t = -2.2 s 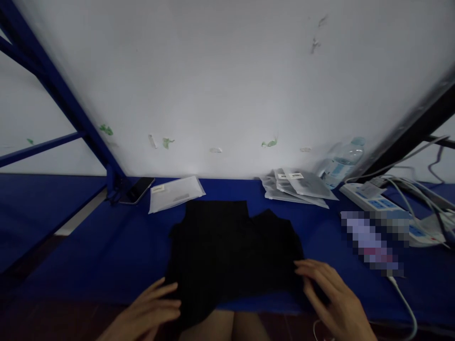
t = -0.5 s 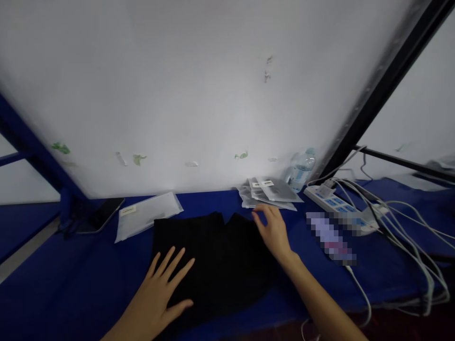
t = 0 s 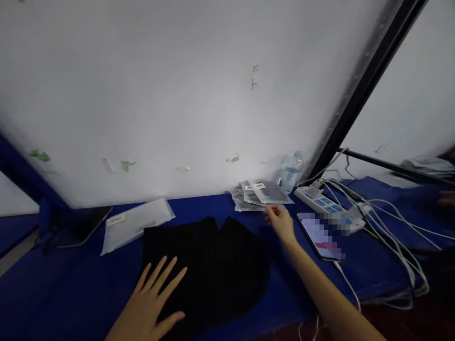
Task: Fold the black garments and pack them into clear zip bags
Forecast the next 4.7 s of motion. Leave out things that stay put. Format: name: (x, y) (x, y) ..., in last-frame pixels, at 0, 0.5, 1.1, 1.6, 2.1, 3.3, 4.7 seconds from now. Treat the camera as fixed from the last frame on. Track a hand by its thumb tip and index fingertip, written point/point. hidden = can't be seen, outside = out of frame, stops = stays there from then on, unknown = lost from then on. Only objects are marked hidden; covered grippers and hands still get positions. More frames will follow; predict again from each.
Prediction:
black garment: hidden hidden hidden hidden hidden (165, 283) (187, 284)
frosted zip bag with label: (272, 194) (271, 196) (174, 257) (174, 262) (174, 258) (169, 261) (130, 225)
left hand: (179, 308)/(187, 271) (178, 308)/(184, 268) (144, 290)/(160, 277) (138, 303)/(156, 290) (130, 301)/(150, 286) (140, 247)/(151, 244) (150, 271)/(149, 271)
right hand: (263, 205)/(262, 208) (270, 192)/(266, 192) (179, 275)/(178, 277) (198, 271)/(184, 266) (218, 249)/(214, 235) (185, 285)/(179, 274) (224, 241)/(223, 235)

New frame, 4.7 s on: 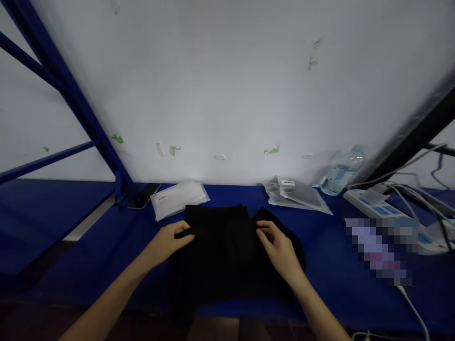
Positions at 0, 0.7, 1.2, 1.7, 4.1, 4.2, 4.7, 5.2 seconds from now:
black garment: (224, 256) (231, 258) (231, 258) (234, 258) (239, 255) stops
frosted zip bag with label: (304, 195) (304, 195) (304, 195) (304, 195) (304, 195) (304, 195) (305, 193) (240, 224)
left hand: (194, 237)/(193, 238) (192, 235)/(193, 234) (179, 230)/(182, 228) (180, 315)/(192, 304) (246, 233)/(250, 211) (248, 255)/(258, 231) (232, 299)/(245, 265) (207, 243)/(218, 233)
right hand: (259, 227)/(257, 222) (292, 220)/(289, 217) (271, 221)/(269, 219) (303, 273)/(287, 263) (305, 203)/(302, 194) (297, 198)/(297, 194) (295, 196)/(291, 195) (235, 242)/(222, 236)

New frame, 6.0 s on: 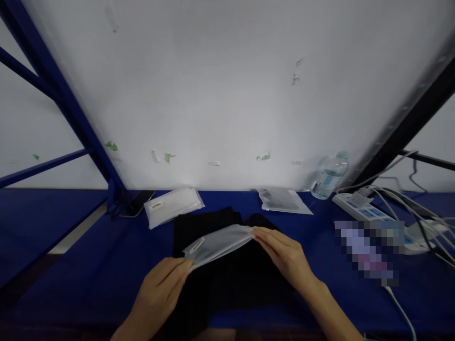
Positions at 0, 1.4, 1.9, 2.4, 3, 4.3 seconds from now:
black garment: hidden (209, 258) (205, 268) (207, 270) (219, 267) (226, 265)
frosted zip bag with label: (219, 243) (215, 231) (190, 218) (169, 207) stops
left hand: (185, 269)/(195, 265) (190, 214)/(197, 209) unknown
right hand: (260, 241)/(251, 231) (242, 268)/(217, 250) (197, 318)/(202, 280) (231, 259)/(224, 255) (250, 232)/(247, 230) (298, 258)/(293, 251)

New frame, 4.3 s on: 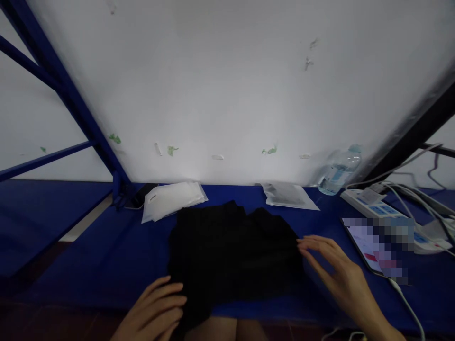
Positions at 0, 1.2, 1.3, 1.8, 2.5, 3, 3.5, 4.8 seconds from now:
frosted zip bag with label: (289, 195) (289, 195) (289, 195) (289, 195) (287, 193) (286, 193) (260, 199) (245, 242)
left hand: (169, 311)/(184, 309) (220, 232)/(228, 218) (229, 229)/(237, 216) (236, 226)/(241, 210) (199, 285)/(209, 254) (201, 289)/(209, 255) (202, 246)/(201, 220) (207, 253)/(214, 246)
right hand: (303, 254)/(298, 246) (269, 234)/(273, 241) (271, 234)/(269, 238) (255, 229)/(253, 211) (304, 206)/(297, 199) (291, 205)/(287, 199) (274, 195)/(267, 192) (261, 255)/(250, 250)

